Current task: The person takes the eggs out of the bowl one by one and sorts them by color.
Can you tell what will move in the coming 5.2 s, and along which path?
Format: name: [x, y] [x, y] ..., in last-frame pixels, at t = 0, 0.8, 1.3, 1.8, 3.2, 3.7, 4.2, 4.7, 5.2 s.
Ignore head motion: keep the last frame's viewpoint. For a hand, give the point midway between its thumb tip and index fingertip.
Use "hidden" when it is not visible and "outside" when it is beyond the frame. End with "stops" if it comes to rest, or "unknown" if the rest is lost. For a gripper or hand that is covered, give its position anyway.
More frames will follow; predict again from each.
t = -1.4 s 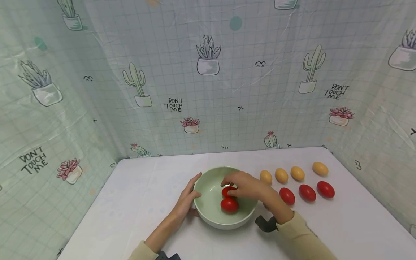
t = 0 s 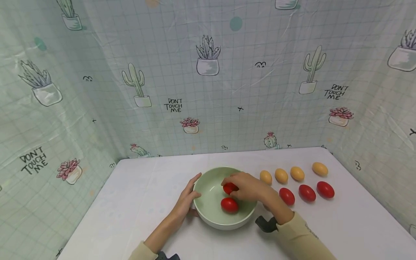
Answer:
red egg: [231, 188] [242, 177] [257, 172] [280, 163] [339, 177] [341, 184] stops
right hand: [225, 192] [237, 180] [252, 175] [275, 166] [335, 175] [337, 181] [337, 183] [337, 182] [337, 176]

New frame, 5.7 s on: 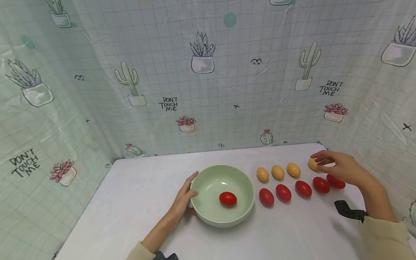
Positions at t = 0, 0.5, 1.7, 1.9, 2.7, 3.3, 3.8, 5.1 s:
red egg: [228, 199] [228, 199] [228, 199] [228, 199] [226, 198] [228, 198] [235, 187] [292, 166]
right hand: [312, 165] [289, 166] [243, 183] [232, 189] [222, 203] [222, 202] [228, 192] [288, 169]

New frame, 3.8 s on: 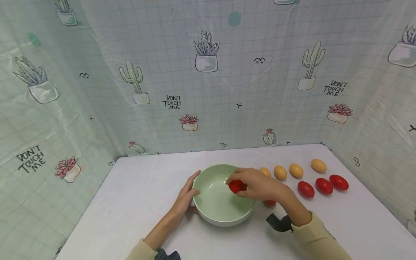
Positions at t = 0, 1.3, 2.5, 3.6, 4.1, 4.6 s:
red egg: [237, 186] [296, 167] [350, 165] [353, 178] stops
right hand: [231, 191] [291, 169] [347, 163] [355, 176] stops

